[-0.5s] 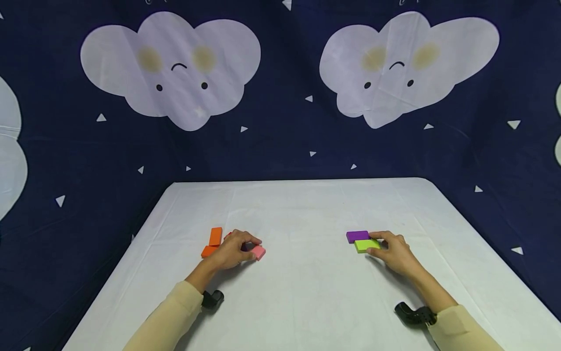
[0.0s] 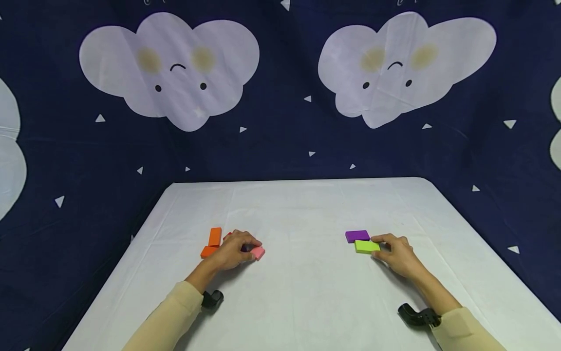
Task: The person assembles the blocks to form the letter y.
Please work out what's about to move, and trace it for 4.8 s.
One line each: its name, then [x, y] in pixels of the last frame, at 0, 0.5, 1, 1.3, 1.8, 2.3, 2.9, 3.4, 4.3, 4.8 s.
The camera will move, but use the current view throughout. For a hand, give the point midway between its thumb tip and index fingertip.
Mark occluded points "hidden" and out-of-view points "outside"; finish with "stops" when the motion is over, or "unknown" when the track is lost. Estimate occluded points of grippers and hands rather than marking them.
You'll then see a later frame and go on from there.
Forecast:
small pink square block: [258, 253] [258, 253] [263, 252] [269, 252] [277, 254] [284, 254] [291, 259] [294, 261] stops
lime green rectangular block: [367, 247] [366, 248] [360, 250] [353, 251] [344, 251] [334, 250] [328, 251] [323, 250] [317, 252] [316, 252]
left hand: [259, 252] [259, 253] [263, 252] [270, 253] [278, 254] [285, 256] [292, 262] [295, 263] stops
right hand: [375, 247] [374, 248] [366, 251] [360, 252] [351, 251] [340, 251] [334, 250] [328, 249] [322, 250] [321, 249]

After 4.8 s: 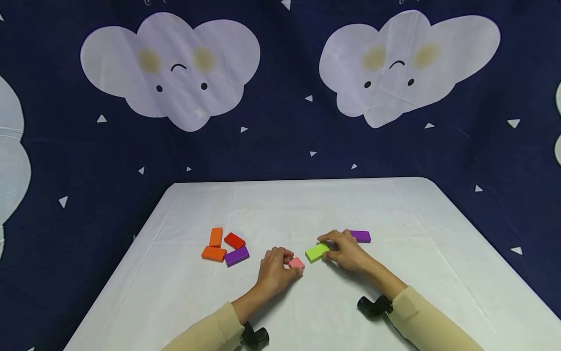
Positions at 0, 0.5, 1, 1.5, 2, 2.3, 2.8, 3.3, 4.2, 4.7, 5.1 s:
lime green rectangular block: [317, 253] [318, 252] [318, 252] [317, 252] [317, 251] [315, 250] [313, 248] [310, 245] stops
right hand: [322, 249] [325, 246] [324, 248] [321, 250] [321, 248] [319, 247] [317, 245] [315, 242] [312, 241] [313, 240] [317, 237]

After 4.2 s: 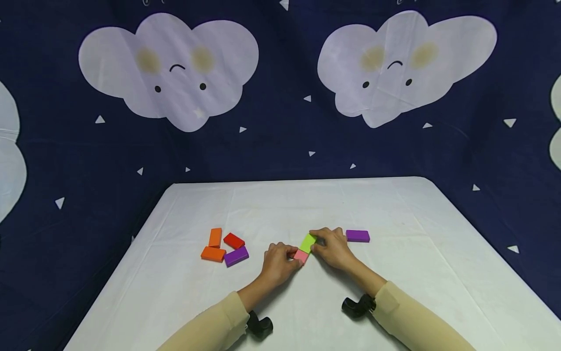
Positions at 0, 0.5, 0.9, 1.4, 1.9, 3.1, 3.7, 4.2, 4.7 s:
purple rectangular block: [358, 235] [358, 235] [358, 235] [358, 235] [358, 235] [356, 236] [352, 233] [340, 230] [329, 228]
left hand: [301, 258] [301, 257] [298, 254] [300, 250] [305, 248] [309, 248] stops
right hand: [311, 240] [312, 240] [316, 237] [331, 231] [345, 228] [361, 232] [354, 231] [342, 229] [331, 227]

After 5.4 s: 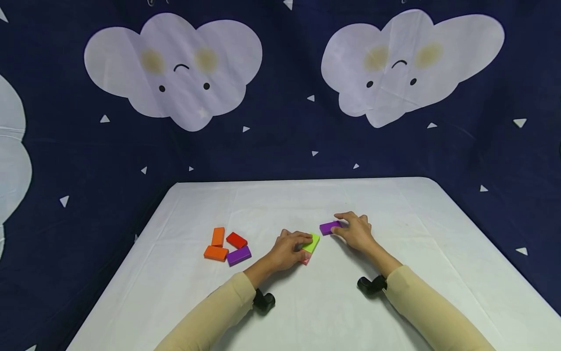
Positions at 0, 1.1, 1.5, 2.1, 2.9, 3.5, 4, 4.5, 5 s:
left hand: [313, 249] [313, 248] [312, 248] [312, 248] [312, 248] [312, 248] [304, 242] [285, 240] [268, 236]
right hand: [335, 222] [333, 223] [328, 222] [325, 223] [323, 223] [324, 224] [325, 225] [316, 236] [312, 238]

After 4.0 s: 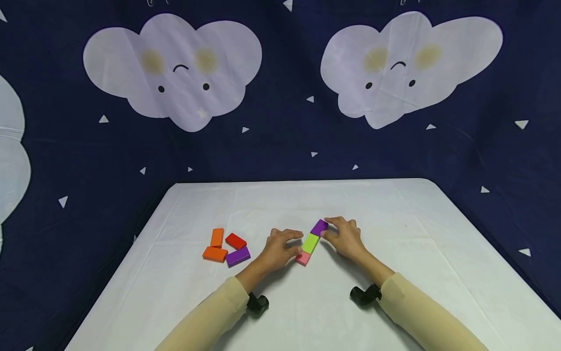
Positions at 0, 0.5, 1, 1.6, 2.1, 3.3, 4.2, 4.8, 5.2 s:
purple rectangular block: [238, 256] [238, 256] [238, 256] [238, 256] [238, 256] [238, 257] [255, 246] [273, 243] [281, 248]
left hand: [303, 243] [284, 241] [267, 237] [241, 244] [237, 252] [236, 259] [252, 245] [269, 243] [277, 246]
right hand: [324, 226] [315, 236] [311, 239] stops

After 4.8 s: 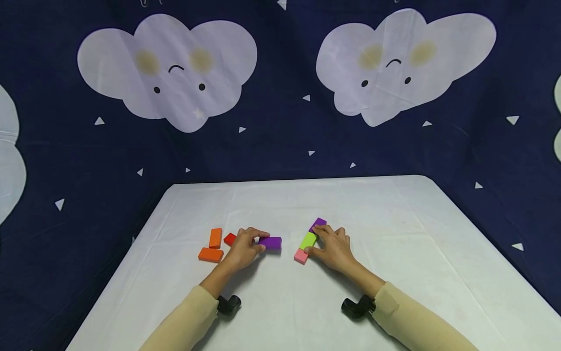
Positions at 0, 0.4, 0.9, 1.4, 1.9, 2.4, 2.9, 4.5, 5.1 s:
purple rectangular block: [270, 243] [277, 247] [281, 250] [282, 250] [281, 250] [282, 250] [285, 248] stops
left hand: [267, 242] [275, 245] [279, 248] [277, 242] [280, 245] [281, 244] [284, 242] [285, 238] [252, 235]

